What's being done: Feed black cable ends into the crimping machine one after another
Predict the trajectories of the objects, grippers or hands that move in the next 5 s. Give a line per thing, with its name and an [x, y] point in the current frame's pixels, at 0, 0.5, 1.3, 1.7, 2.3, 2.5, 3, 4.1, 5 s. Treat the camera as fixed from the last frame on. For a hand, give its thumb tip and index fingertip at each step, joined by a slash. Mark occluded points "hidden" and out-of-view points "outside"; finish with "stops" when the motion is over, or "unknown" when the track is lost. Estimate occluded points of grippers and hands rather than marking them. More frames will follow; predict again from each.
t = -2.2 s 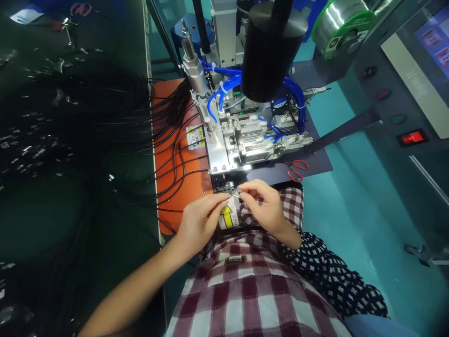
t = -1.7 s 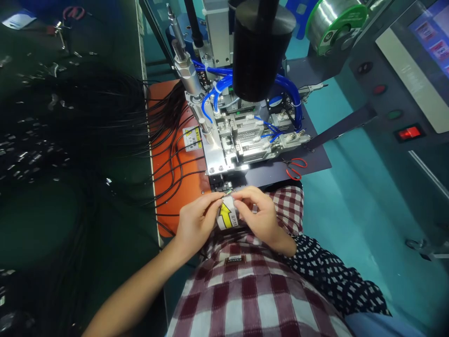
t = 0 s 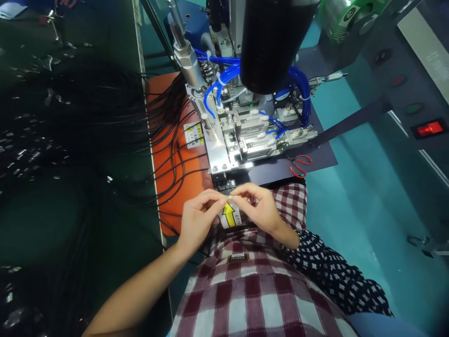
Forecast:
black cable: [210, 203] [211, 204] [211, 203] [211, 204] [211, 202] [214, 199] [213, 193] stops
left hand: [226, 200]/[226, 204] [228, 200]/[228, 204] [226, 198]/[227, 202] [229, 200]/[228, 206] [227, 200]/[226, 206] [228, 198]/[227, 195] [215, 190]/[227, 185] stops
right hand: [231, 198]/[231, 197] [231, 198]/[232, 202] [231, 196]/[231, 197] [231, 195]/[232, 201] [233, 196]/[234, 203] [238, 188]/[240, 195] [235, 179]/[238, 184] [241, 177]/[243, 183] [238, 183]/[237, 185]

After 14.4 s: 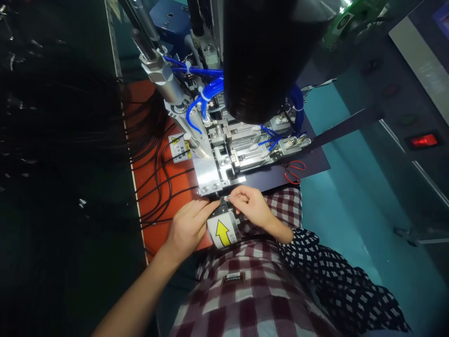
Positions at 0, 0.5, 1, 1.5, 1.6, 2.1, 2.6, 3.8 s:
left hand: [207, 211]/[218, 203] [206, 210]/[218, 203] [205, 213]/[217, 203] [205, 213]/[217, 202] [205, 213]/[217, 202] [207, 212]/[217, 202] [213, 209]/[224, 199] [216, 210]/[221, 200]

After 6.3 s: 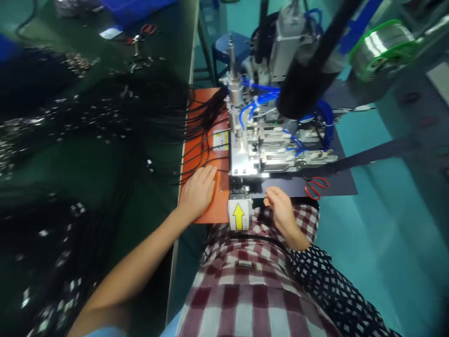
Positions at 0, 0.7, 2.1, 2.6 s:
black cable: [200, 185] [210, 206] [222, 211] [164, 186]
left hand: [213, 186]/[218, 171] [196, 212]/[201, 207] [240, 211]/[237, 214] [180, 192]/[186, 171]
right hand: [267, 189]/[268, 195] [248, 212]/[247, 199] [259, 200]/[252, 206] [240, 222]/[243, 223]

